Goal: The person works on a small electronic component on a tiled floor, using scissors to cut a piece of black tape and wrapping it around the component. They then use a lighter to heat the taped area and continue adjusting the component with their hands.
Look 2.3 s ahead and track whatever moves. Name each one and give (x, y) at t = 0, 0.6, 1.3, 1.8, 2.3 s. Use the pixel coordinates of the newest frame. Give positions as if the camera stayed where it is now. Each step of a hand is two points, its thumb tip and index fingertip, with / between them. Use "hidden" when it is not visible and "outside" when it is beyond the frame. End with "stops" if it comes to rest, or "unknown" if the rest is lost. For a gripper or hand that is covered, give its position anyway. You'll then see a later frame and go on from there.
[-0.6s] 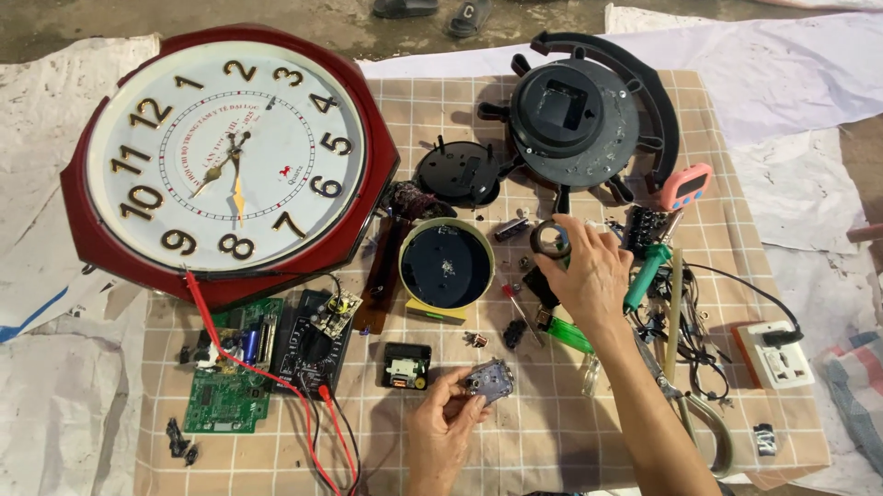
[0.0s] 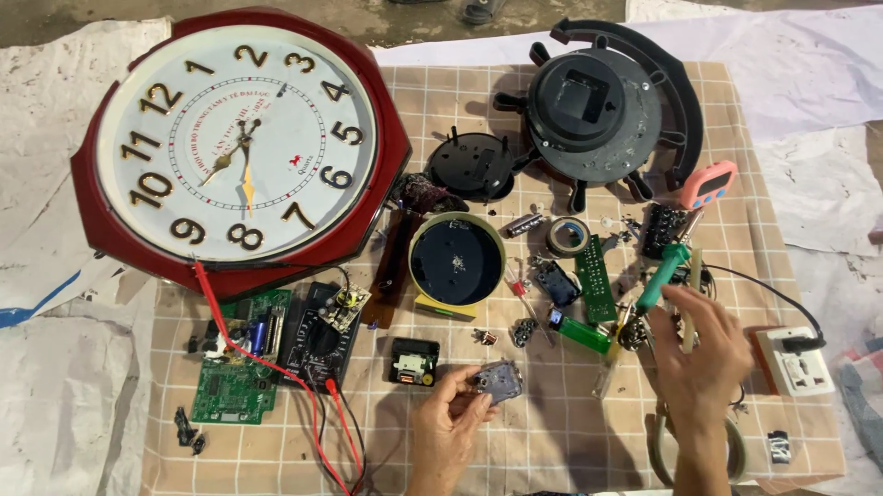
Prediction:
small translucent gray component plate: (498, 382) (487, 401) (475, 411) (494, 377) (505, 378)
small black plastic casing: (556, 282) (556, 282) (570, 298) (579, 367) (559, 381)
left hand: (489, 401)/(479, 368) (475, 426)/(465, 386) (461, 434)/(452, 397) (485, 401)/(470, 365) (488, 408)/(478, 362)
right hand: (654, 311)/(666, 293) (567, 303)/(580, 283) (564, 298)/(571, 288) (586, 385)/(570, 375) (549, 403)/(553, 364)

